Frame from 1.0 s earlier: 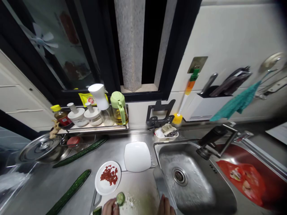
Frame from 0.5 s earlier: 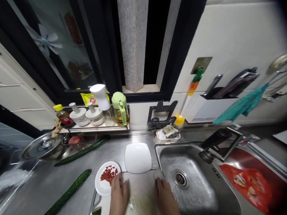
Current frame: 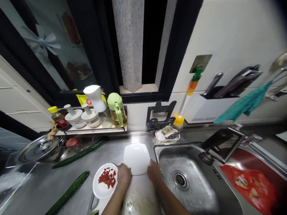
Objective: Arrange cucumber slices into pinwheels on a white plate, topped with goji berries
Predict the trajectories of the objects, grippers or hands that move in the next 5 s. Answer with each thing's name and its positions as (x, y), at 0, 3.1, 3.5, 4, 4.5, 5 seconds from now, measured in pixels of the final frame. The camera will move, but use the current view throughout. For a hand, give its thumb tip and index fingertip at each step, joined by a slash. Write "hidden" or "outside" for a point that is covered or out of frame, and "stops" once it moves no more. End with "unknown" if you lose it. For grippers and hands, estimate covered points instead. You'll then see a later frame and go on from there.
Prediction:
white square plate: (136, 159) hidden (140, 192) stops
thin cucumber slices: hidden (120, 203) (133, 204) (137, 196) (139, 183) (139, 178)
left hand: (128, 168)/(124, 166) (118, 201)/(117, 203) (135, 202)/(132, 204) (139, 194)/(136, 192) (136, 179)/(137, 182) (135, 175)/(138, 173)

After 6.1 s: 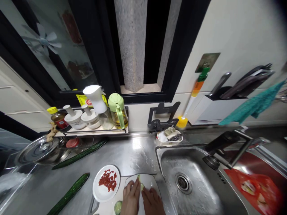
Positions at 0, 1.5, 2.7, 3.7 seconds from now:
thin cucumber slices: hidden (127, 208) (139, 196) (139, 182)
left hand: (133, 193)/(141, 181) (127, 202)/(127, 204) (136, 195)/(136, 197) (135, 186)/(138, 183)
right hand: (148, 199)/(142, 191) (139, 206)/(133, 199) (148, 195)/(146, 196) (145, 177)/(143, 180)

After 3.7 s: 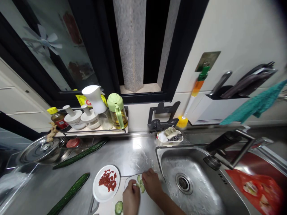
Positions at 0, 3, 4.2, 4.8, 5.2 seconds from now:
thin cucumber slices: hidden (141, 213) (151, 198) (156, 195) (157, 196)
left hand: (135, 186)/(137, 183) (140, 201)/(141, 209) (148, 200)/(152, 197) (150, 202)/(155, 199) (150, 202)/(155, 199)
right hand: (145, 177)/(143, 180) (145, 209)/(144, 211) (155, 191)/(155, 194) (163, 204)/(158, 198) (165, 211)/(156, 195)

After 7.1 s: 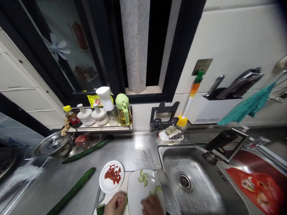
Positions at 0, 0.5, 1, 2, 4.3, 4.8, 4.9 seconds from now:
thin cucumber slices: (126, 199) (143, 201) (151, 196) (155, 192) stops
left hand: (126, 197)/(124, 201) (140, 192)/(138, 203) (153, 196)/(150, 193) (151, 185)/(153, 189) (119, 201)/(121, 196) (121, 199)/(123, 198) (121, 199)/(122, 200)
right hand: (146, 208)/(141, 203) (146, 198)/(145, 201) (154, 199)/(154, 204) (161, 193)/(159, 195) unknown

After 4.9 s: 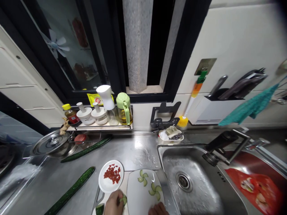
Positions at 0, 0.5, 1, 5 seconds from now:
thin cucumber slices: (124, 200) (132, 206) (140, 204) (145, 207)
left hand: (120, 199)/(122, 200) (132, 202)/(129, 202) (141, 194)/(140, 201) (119, 201)/(120, 196)

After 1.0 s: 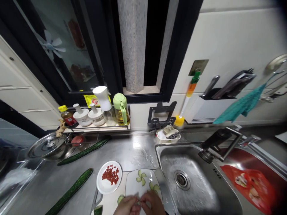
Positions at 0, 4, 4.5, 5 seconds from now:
thin cucumber slices: hidden (122, 200) (122, 200) (129, 205)
left hand: (139, 194)/(138, 201) (118, 201)/(118, 197) (118, 201)/(120, 197) (128, 201)/(127, 205)

